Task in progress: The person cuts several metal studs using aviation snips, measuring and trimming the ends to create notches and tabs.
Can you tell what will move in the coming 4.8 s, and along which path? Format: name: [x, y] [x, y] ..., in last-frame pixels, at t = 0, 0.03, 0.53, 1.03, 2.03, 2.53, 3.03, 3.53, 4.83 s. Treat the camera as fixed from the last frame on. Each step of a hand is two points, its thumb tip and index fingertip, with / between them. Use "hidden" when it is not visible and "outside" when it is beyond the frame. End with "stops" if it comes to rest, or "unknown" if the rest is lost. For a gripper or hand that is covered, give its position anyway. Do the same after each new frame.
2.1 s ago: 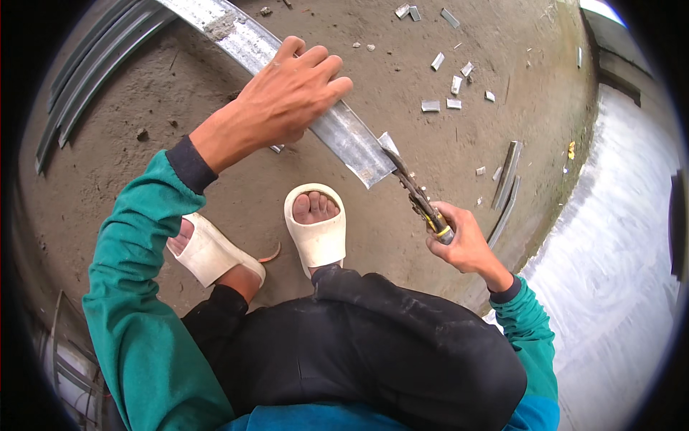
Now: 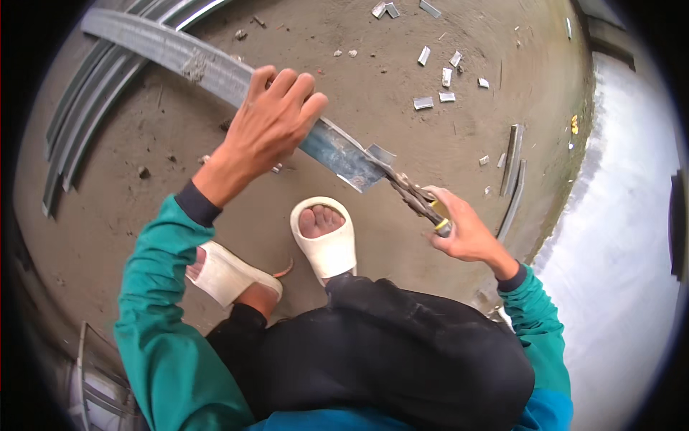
galvanized metal stud with cement smear: [198, 66] [196, 62] [201, 56] [135, 119] [127, 154] [130, 152] [137, 89] [150, 81] hidden
yellow-handled aviation snips: [418, 198] [417, 198] [420, 182] [426, 203] [334, 234] [336, 226] [313, 161] [313, 145] [400, 57]
left hand: [303, 107]/[309, 104] [300, 109]/[306, 105] [290, 119]/[314, 101] [247, 186]/[249, 185] [224, 224]/[220, 225] [226, 219]/[223, 218] [196, 128]/[199, 125] [202, 112]/[201, 110] outside
right hand: [432, 230]/[429, 197] [434, 231]/[431, 194] [439, 212]/[444, 178] [457, 223]/[422, 198] [403, 218]/[351, 215] [396, 209]/[361, 205] [369, 154]/[360, 143] [365, 136]/[351, 127] [422, 0]/outside

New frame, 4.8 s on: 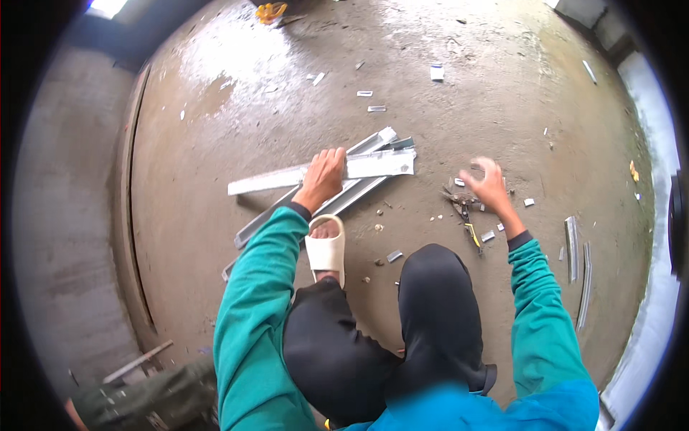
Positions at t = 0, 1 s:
galvanized metal stud with cement smear: [301, 175] [322, 152]
left hand: [335, 172]/[340, 162] [360, 154]/[365, 143]
right hand: [459, 182]/[471, 165] [426, 133]/[432, 129]

